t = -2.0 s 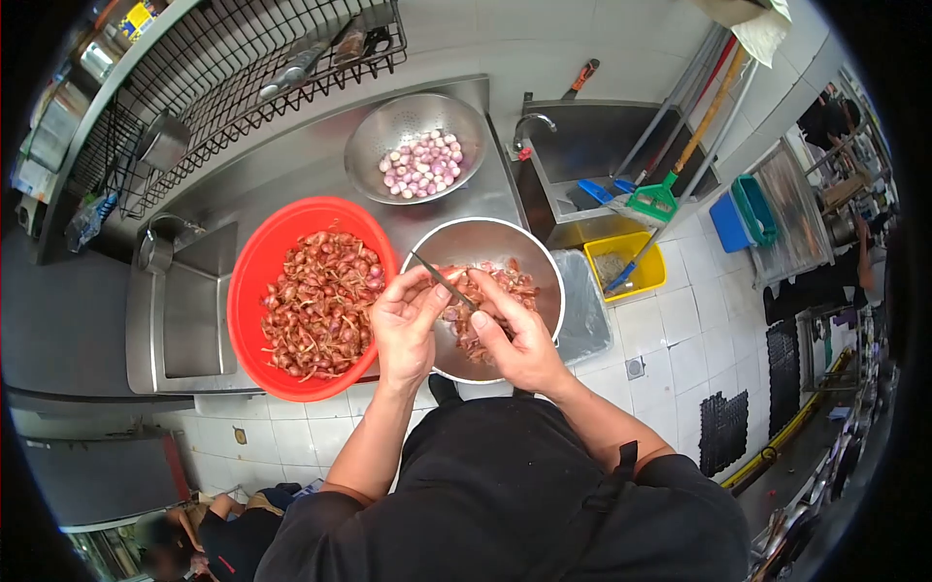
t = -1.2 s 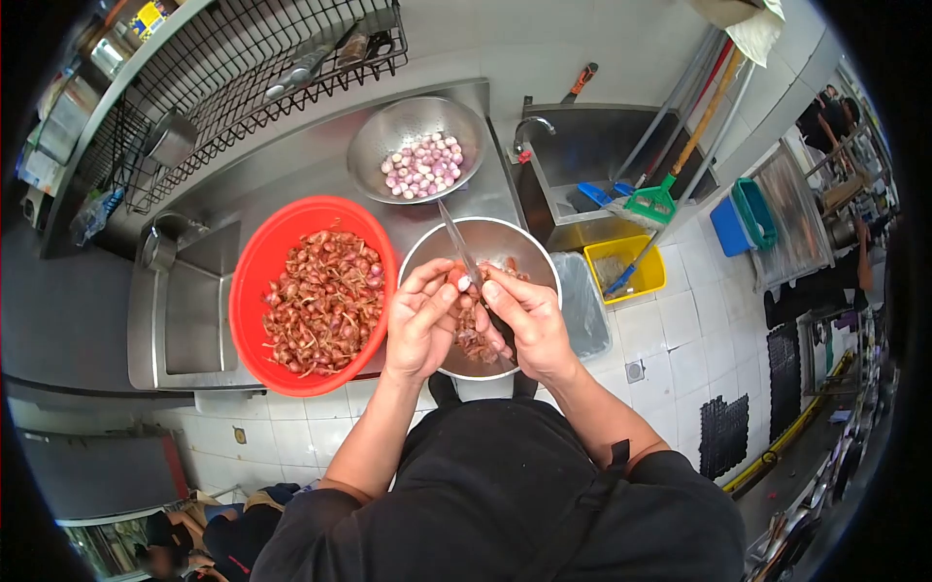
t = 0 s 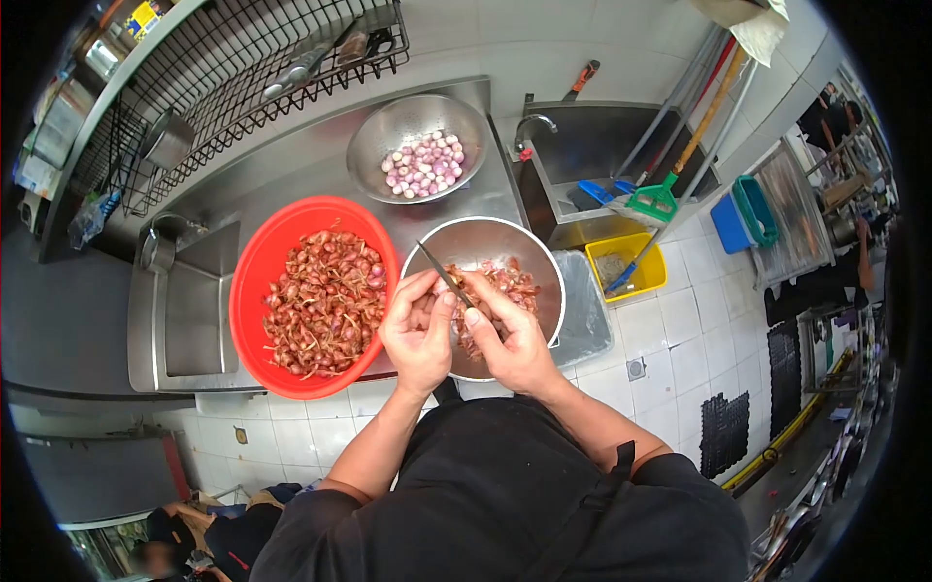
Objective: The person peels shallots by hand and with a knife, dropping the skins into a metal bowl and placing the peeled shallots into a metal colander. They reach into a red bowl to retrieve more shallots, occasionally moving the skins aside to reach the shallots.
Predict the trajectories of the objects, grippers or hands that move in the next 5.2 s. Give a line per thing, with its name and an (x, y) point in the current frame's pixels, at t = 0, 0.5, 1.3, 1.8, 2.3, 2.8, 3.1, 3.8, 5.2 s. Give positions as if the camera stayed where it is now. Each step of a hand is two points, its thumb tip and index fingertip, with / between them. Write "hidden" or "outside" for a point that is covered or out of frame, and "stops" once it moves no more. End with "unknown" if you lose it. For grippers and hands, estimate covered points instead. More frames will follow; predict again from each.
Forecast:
small black-handled knife: (457, 290) (479, 257) (444, 291) (466, 250) (461, 269) (459, 263) (451, 282) (449, 273) (485, 266)
shallot: (443, 290) (437, 273) (431, 279) (432, 277) (437, 269) (437, 265) (439, 266) (437, 276) (377, 195)
left hand: (446, 292)/(431, 268) (421, 279)/(429, 254) (442, 298)/(419, 267) (432, 292)/(418, 261) (425, 276)/(426, 244) (428, 273)/(429, 240) (442, 279)/(433, 244) (436, 286)/(427, 256) (384, 209)/(368, 174)
right hand: (469, 311)/(465, 267) (490, 276)/(478, 253) (462, 313)/(449, 271) (483, 283)/(468, 255) (478, 290)/(473, 245) (484, 291)/(477, 256) (469, 299)/(458, 259) (471, 296)/(458, 264) (504, 290)/(501, 267)

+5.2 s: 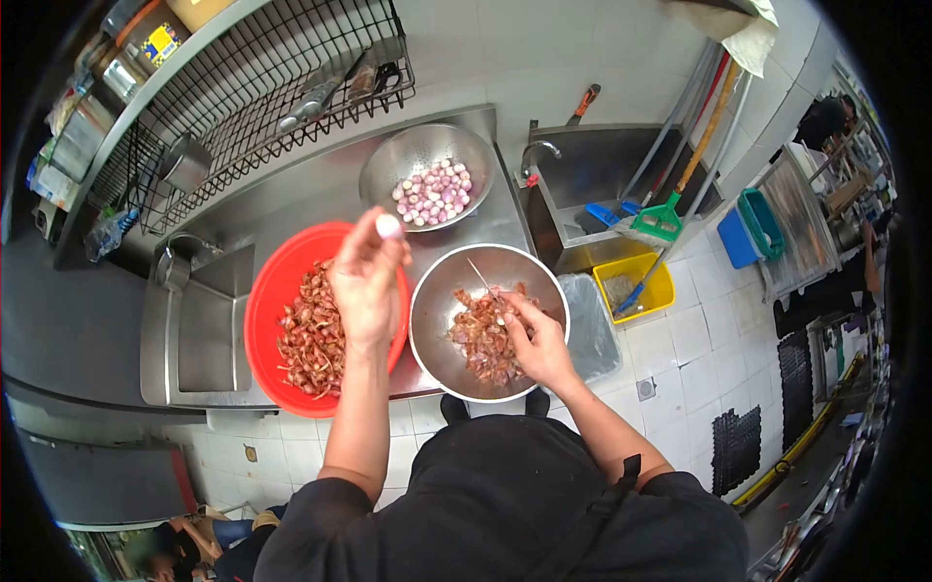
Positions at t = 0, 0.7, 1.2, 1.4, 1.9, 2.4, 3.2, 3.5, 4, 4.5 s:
small black-handled knife: (491, 291) (501, 305) (484, 321) (498, 323) (457, 319) (472, 298) (471, 303) (461, 315) (465, 292) (486, 279)
shallot: hidden hidden hidden (355, 277) (439, 308) (461, 305) (440, 296) (445, 306) (454, 305) (440, 301)
left hand: (393, 239)/(378, 206) (460, 351)/(458, 322) (369, 284)/(368, 280) (363, 270)/(362, 263) (442, 314)/(437, 300) (459, 313)/(450, 299) (433, 300)/(428, 281) (439, 307)/(434, 292) (445, 312)/(440, 291) (423, 300)/(436, 284)
right hand: (509, 314)/(506, 292) (509, 318)/(505, 318) (493, 333)/(493, 328) (499, 332)/(495, 319) (473, 331)/(463, 294) (488, 313)/(478, 287) (487, 327)/(481, 296) (474, 330)/(472, 288) (479, 304)/(461, 288) (497, 294)/(487, 284)

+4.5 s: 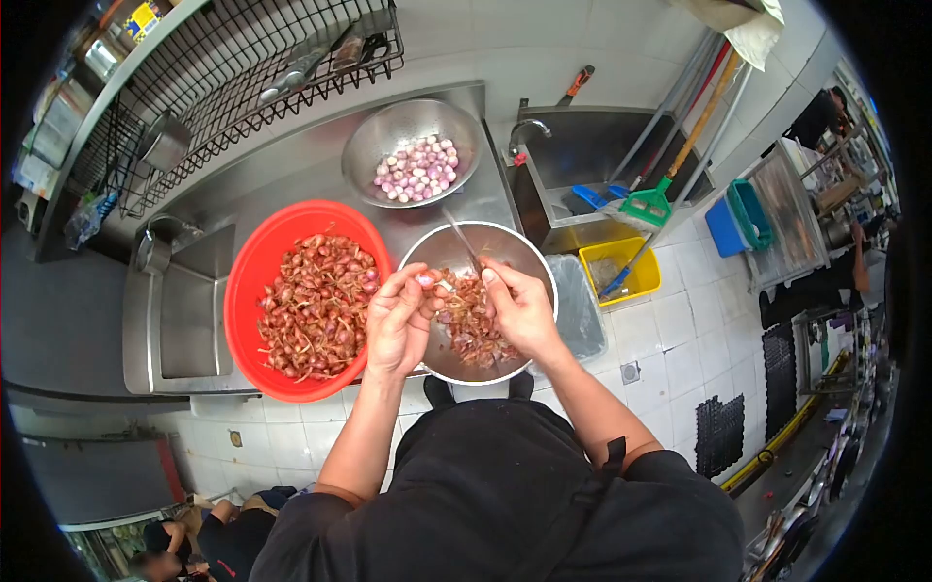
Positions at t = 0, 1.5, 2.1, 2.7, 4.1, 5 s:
small black-handled knife: (473, 258) (458, 259) (452, 291) (453, 274) (477, 285) (453, 295)
shallot: (425, 279) (441, 278) (440, 287) (444, 288) hidden hidden
left hand: (407, 279)/(421, 262) (431, 281)/(437, 258) (445, 293)/(439, 272) (433, 294)/(432, 268) (353, 263)/(354, 258) (440, 293)/(434, 271)
right hand: (485, 273)/(474, 262) (478, 287)/(469, 261) (471, 309)/(458, 272) (474, 300)/(461, 268) (488, 302)/(481, 279) (470, 311)/(463, 273)

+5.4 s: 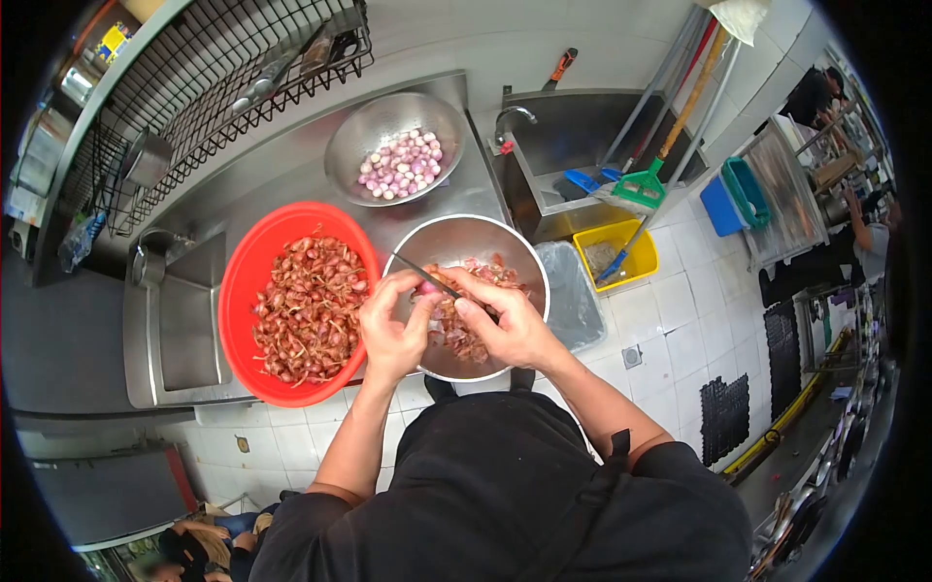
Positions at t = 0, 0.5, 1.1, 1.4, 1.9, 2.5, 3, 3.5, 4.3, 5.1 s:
small black-handled knife: (444, 288) (453, 264) (463, 278) (428, 281) (429, 263) (462, 267) (425, 278) stops
shallot: (428, 290) (428, 279) (402, 271) (414, 280) (424, 278) (404, 272) (416, 284) (419, 277) (421, 277) (412, 278)
left hand: (436, 292)/(424, 275) (428, 287)/(409, 256) (394, 274)/(391, 262) (416, 280)/(405, 266) (410, 280)/(413, 257) (385, 274)/(400, 251) (415, 289)/(412, 258) (415, 283)/(414, 256) (422, 286)/(418, 261) (416, 286)/(409, 258)
right hand: (461, 302)/(442, 266) (467, 276)/(449, 261) (465, 296)/(459, 269) (447, 301)/(443, 256) (450, 282)/(435, 265) (480, 281)/(481, 261) (445, 298)/(433, 262) stops

